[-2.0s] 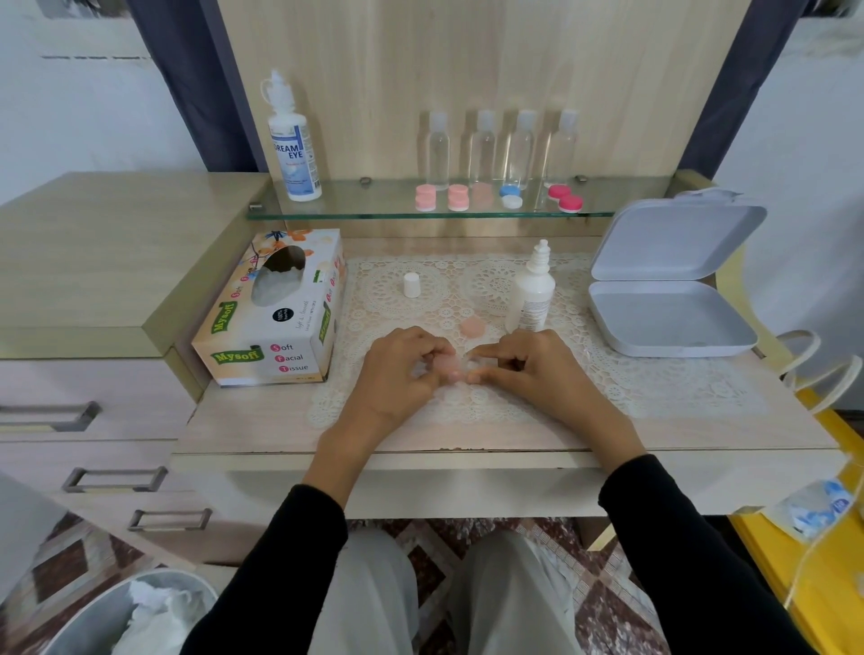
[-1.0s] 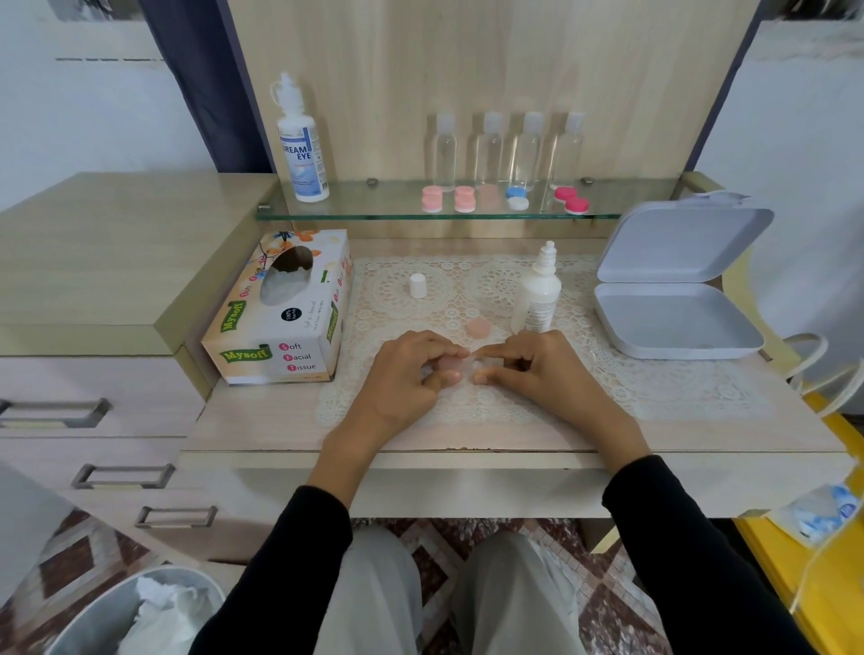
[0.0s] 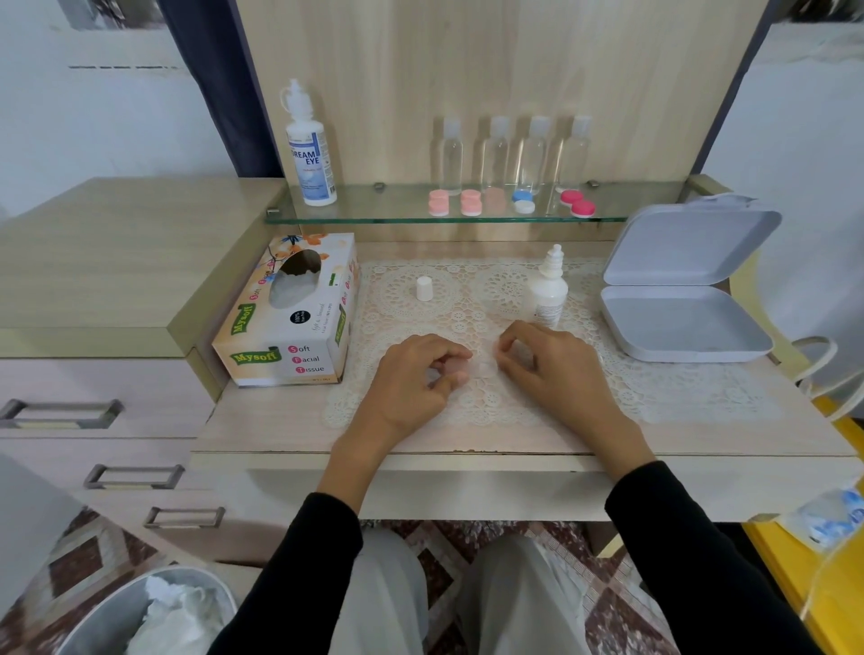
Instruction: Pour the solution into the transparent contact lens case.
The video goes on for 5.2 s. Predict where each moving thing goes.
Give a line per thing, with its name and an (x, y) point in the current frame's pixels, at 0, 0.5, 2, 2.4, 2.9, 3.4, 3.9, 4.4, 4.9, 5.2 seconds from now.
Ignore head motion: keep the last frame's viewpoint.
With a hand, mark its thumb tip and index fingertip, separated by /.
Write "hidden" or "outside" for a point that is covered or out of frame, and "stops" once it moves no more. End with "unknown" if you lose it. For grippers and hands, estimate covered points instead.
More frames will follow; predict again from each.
pale pink lens case cap: (498, 351) (484, 365) (484, 366) (485, 366) (485, 368) (485, 367) (484, 368) (484, 367) (483, 369) (479, 362)
right hand: (500, 354)/(507, 351) (486, 362)/(485, 354) (477, 375)/(490, 358) (477, 373)/(481, 357) (484, 372)/(472, 355) (479, 376)/(474, 356) (473, 377)/(486, 360) (484, 373)/(481, 361) (486, 369)/(485, 361) (480, 370)/(474, 351)

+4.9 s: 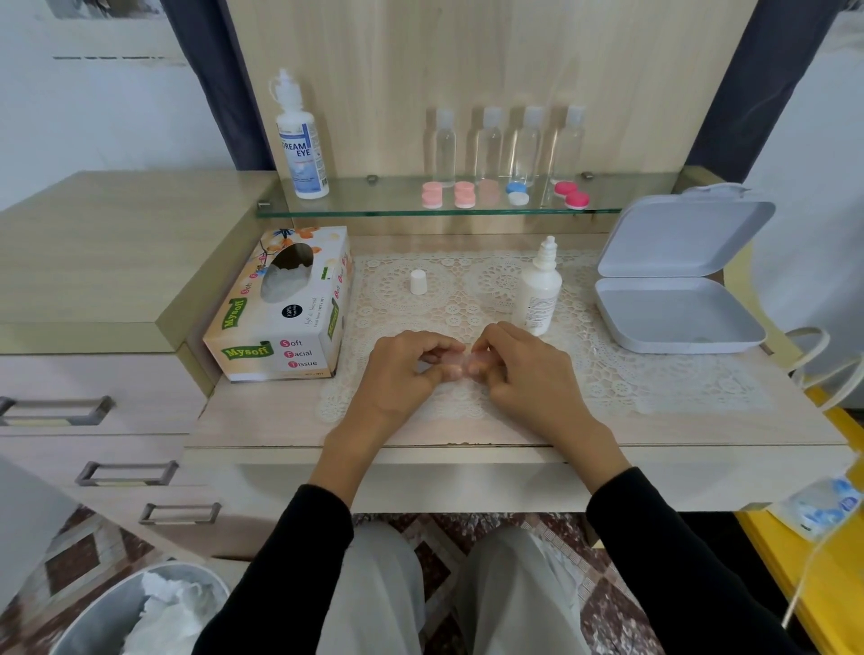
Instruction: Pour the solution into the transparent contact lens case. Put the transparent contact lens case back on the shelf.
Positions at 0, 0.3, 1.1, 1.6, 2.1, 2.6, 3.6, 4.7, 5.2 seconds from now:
transparent pale pink contact lens case: (464, 363) (460, 356) (555, 176) (545, 191) stops
pale pink lens case cap: (478, 362) (473, 355) (561, 182) (553, 191) (546, 199) stops
red contact lens case with white base: (571, 197) (571, 197) (571, 197) (568, 193) (565, 189) (569, 188) (460, 355) stops
red lens case cap: (566, 188) (566, 188) hidden hidden (563, 182) (565, 181) (445, 348) stops
red lens case cap: (576, 199) (576, 199) (576, 199) hidden hidden hidden (476, 353) stops
left hand: (461, 369)/(464, 342) (452, 361)/(459, 338) (449, 340)/(430, 303) (448, 335)/(429, 296) (448, 334)/(430, 295) (450, 334)/(430, 298) (453, 354)/(450, 324) (453, 353)/(451, 335) (457, 353)/(459, 327)
right hand: (481, 362)/(479, 354) (474, 363)/(469, 344) (553, 176)/(566, 186) (552, 188)/(564, 195) (564, 202)/(572, 184) (584, 193)/(577, 196) (491, 364)/(466, 343) (474, 358)/(465, 340) (473, 358)/(465, 340)

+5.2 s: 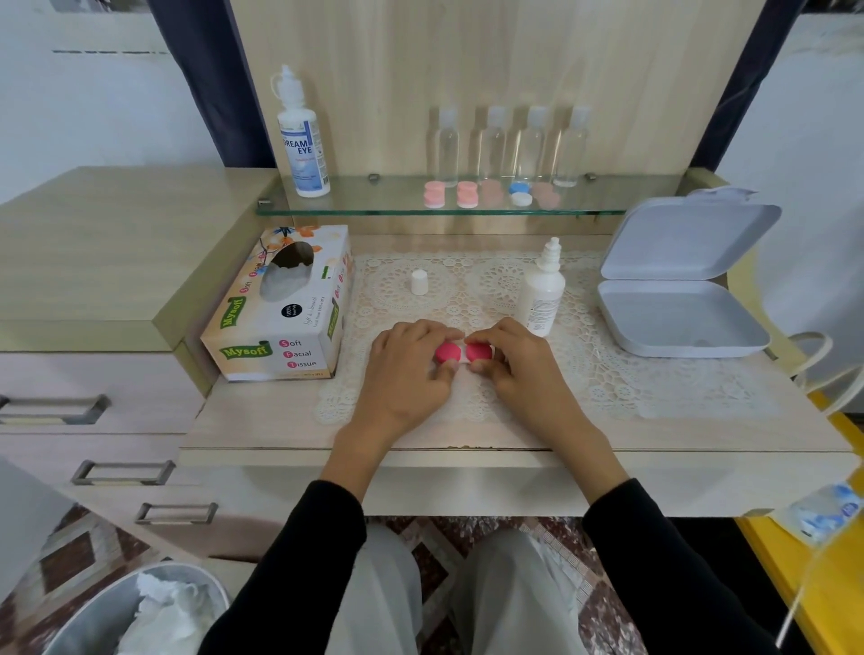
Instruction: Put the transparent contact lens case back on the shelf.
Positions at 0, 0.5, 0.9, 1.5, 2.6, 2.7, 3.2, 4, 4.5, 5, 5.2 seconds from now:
red lens case cap: (448, 351) (448, 352) (448, 352) (446, 350) (445, 349) (446, 347) (432, 316) (439, 327) stops
left hand: (458, 355)/(461, 328) (458, 361)/(458, 328) (461, 362)/(458, 335) (462, 359)/(451, 337) (457, 355)/(452, 334) (460, 351)/(451, 334) (433, 318)/(438, 298) (467, 359)/(454, 340) stops

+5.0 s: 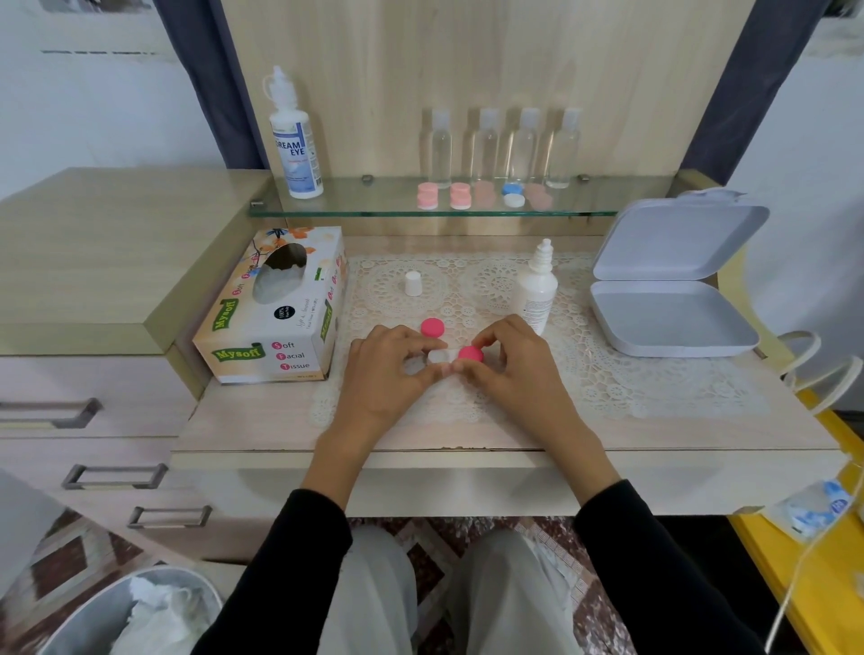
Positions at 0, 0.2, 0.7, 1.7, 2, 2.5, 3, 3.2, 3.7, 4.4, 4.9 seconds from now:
red contact lens case with white base: (454, 358) (454, 359) (454, 359) (453, 357) (453, 358) (454, 358) (454, 358) (469, 357) (609, 338) (646, 309) (646, 312)
red lens case cap: (470, 355) (469, 356) (469, 356) (470, 351) (478, 330) (469, 327) stops
left hand: (459, 360)/(446, 339) (456, 360)/(445, 339) (457, 361)/(444, 340) (457, 360)/(445, 340) (455, 360)/(445, 343) (454, 361)/(445, 344) (443, 364)/(439, 324) (427, 350)/(411, 305) stops
right hand: (454, 358)/(474, 348) (467, 363)/(459, 346) (462, 360)/(457, 338) (468, 361)/(466, 341) (477, 337)/(474, 320) (477, 323)/(473, 296) (464, 367)/(470, 342) (478, 369)/(486, 346) (613, 351)/(630, 341) (657, 328)/(661, 302) (657, 331)/(658, 305)

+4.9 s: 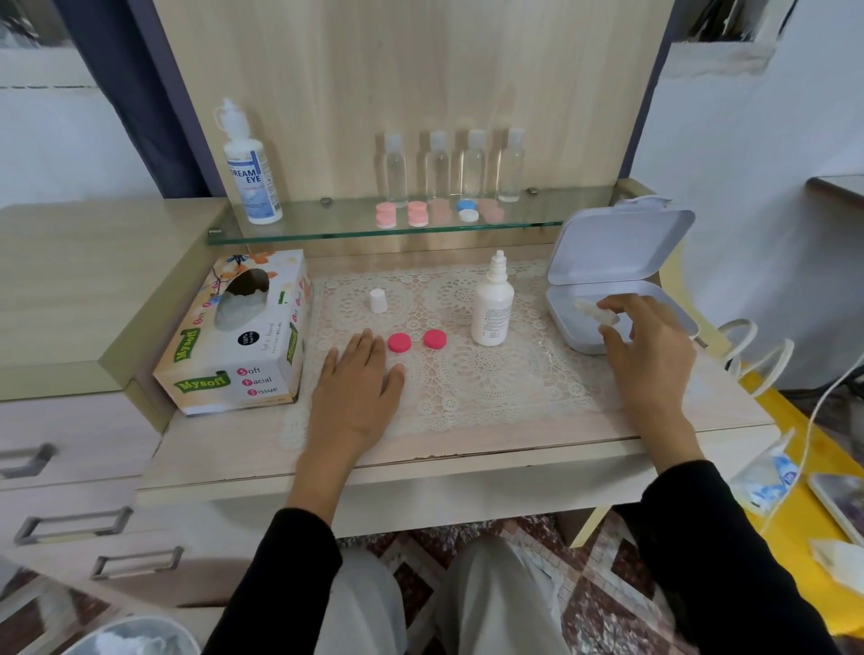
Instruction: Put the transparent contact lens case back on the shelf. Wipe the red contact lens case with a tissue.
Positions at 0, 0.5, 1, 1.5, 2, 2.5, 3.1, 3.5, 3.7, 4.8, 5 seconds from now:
red contact lens case with white base: (597, 312) (579, 305) (438, 370) stops
white tissue: (240, 308) (240, 308) (240, 308) (240, 308) (240, 308) (251, 299) (234, 280) (229, 262) (245, 277) (237, 281) (231, 280)
left hand: (396, 360)/(377, 327) (395, 360)/(379, 327) (378, 360)/(385, 334) (229, 271)/(250, 257) (251, 302)/(250, 306) (239, 292)/(249, 283) (194, 270)/(218, 235) (186, 265)/(218, 242) (220, 268)/(237, 235) (205, 256)/(210, 246) (189, 249)/(196, 239)
right hand: (608, 329)/(607, 305) (589, 313)/(603, 306) (445, 373)/(453, 357) (446, 380)/(452, 362) stops

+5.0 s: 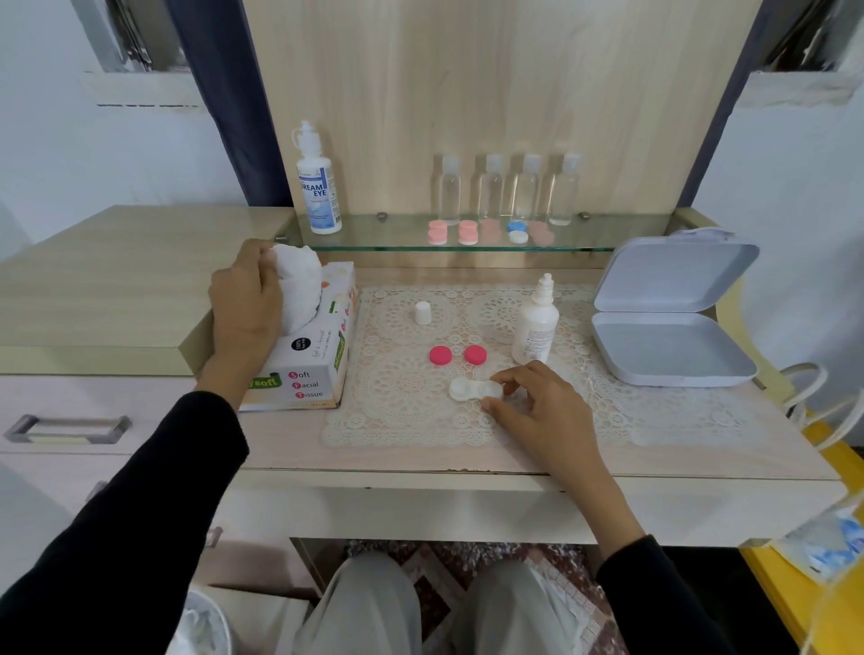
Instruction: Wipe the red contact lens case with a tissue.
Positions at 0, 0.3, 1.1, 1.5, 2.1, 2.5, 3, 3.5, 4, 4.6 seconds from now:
white tissue: (298, 285) (297, 287) (293, 294) (294, 289) (292, 285) (282, 266) (386, 293) (467, 363) (474, 391) (469, 376)
left hand: (261, 253)/(266, 245) (262, 253)/(269, 264) (297, 259)/(272, 265) (278, 246)/(271, 260) (304, 249)/(302, 250) (253, 199)/(258, 203) (378, 225)/(377, 230) (427, 355)/(448, 334) (475, 403)/(463, 391) (454, 373)/(454, 374)

